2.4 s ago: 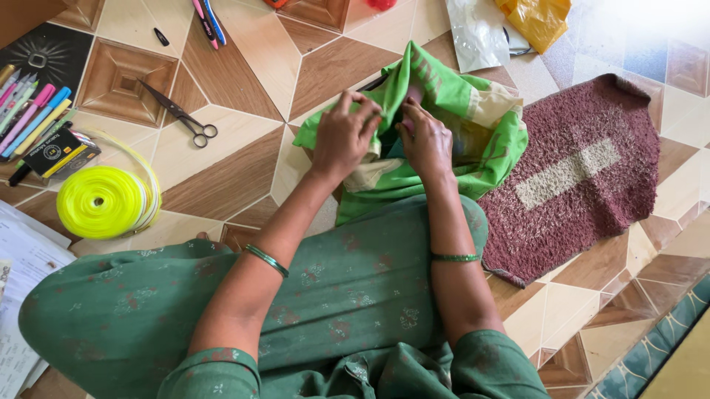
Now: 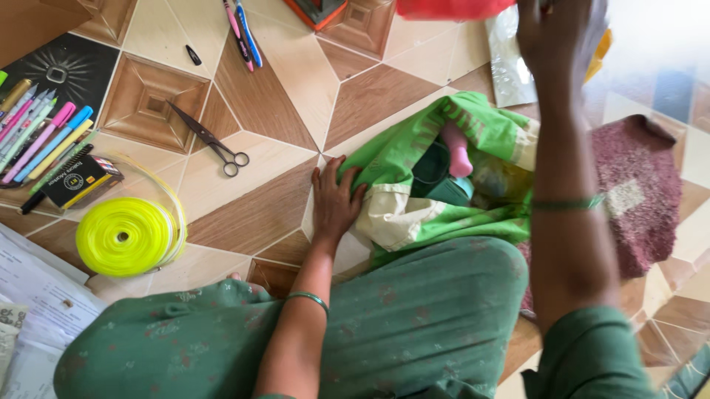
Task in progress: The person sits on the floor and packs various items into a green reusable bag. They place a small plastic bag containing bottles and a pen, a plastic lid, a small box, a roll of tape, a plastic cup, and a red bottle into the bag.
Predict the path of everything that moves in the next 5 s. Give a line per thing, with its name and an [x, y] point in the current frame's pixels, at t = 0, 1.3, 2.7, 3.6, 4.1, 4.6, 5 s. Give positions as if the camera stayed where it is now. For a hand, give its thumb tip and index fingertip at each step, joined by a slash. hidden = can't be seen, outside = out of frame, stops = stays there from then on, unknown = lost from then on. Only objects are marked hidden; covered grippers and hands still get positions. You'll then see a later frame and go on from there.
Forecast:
red water bottle: [455, 8] [369, 170] [293, 70] stops
orange scrubber with black handle: [316, 11] [316, 11] [316, 11] [316, 11] [310, 37] [427, 104] [530, 151]
left hand: [364, 186]/[354, 171] [287, 164]/[295, 153] [328, 172]/[309, 147] [329, 170]/[309, 144] [328, 170]/[308, 144] [332, 171]/[314, 151] [352, 189]/[348, 172]
right hand: outside [451, 208]/[472, 184] [245, 92]/[238, 63] [296, 41]/outside [316, 36]/[322, 25] [471, 136]/[469, 102] [557, 187]/[534, 170]

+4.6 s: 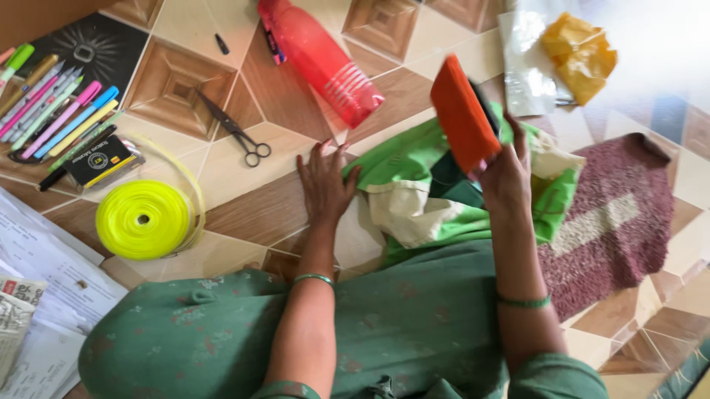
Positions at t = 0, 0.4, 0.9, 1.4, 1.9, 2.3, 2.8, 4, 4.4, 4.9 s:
green reusable bag: [455, 188] [455, 188] [455, 188] [464, 183] [461, 185] [459, 170] [441, 153] [461, 166] [465, 169] [457, 159]
orange scrubber with black handle: [468, 113] [539, 162] [534, 180] [537, 182] [503, 179] [503, 179] [503, 179] [503, 179] [479, 147] [477, 159]
left hand: [359, 168]/[343, 147] [376, 186]/[375, 170] [391, 195]/[409, 178] [434, 206]/[440, 196] [426, 204]/[384, 158] [422, 200]/[404, 156] [404, 189]/[398, 149] [473, 227]/[486, 218] [472, 244]/[491, 228] [375, 205]/[381, 191]
right hand: [503, 144]/[504, 115] [561, 198]/[541, 181] [545, 214]/[556, 186] [537, 209]/[561, 183] [545, 218]/[577, 212] [501, 191]/[508, 173] [533, 171]/[544, 153] [593, 201]/[617, 201] [473, 190]/[491, 161] [478, 175]/[483, 160]

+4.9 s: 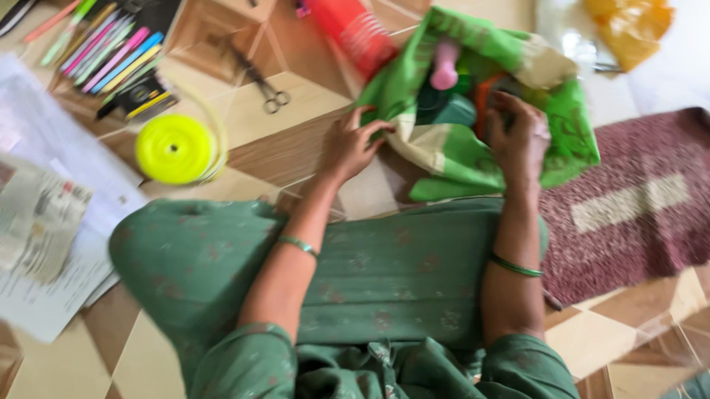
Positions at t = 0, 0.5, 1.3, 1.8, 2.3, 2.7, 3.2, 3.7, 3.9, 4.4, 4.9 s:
green reusable bag: [477, 105] [448, 117] [448, 117] [448, 117] [448, 117] [448, 117] [448, 117] [461, 134] [462, 134] [459, 133] [462, 141]
orange scrubber with black handle: [496, 102] [478, 83] hidden hidden hidden [496, 116] stops
green bottle with dark green cap: hidden hidden hidden hidden hidden [535, 45] [527, 137] [487, 138] [491, 146] [476, 158] [479, 159]
left hand: [382, 142]/[388, 128] [360, 126]/[342, 98] [362, 132]/[343, 105] unknown
right hand: [491, 113]/[497, 96] [446, 88]/[442, 81] unknown

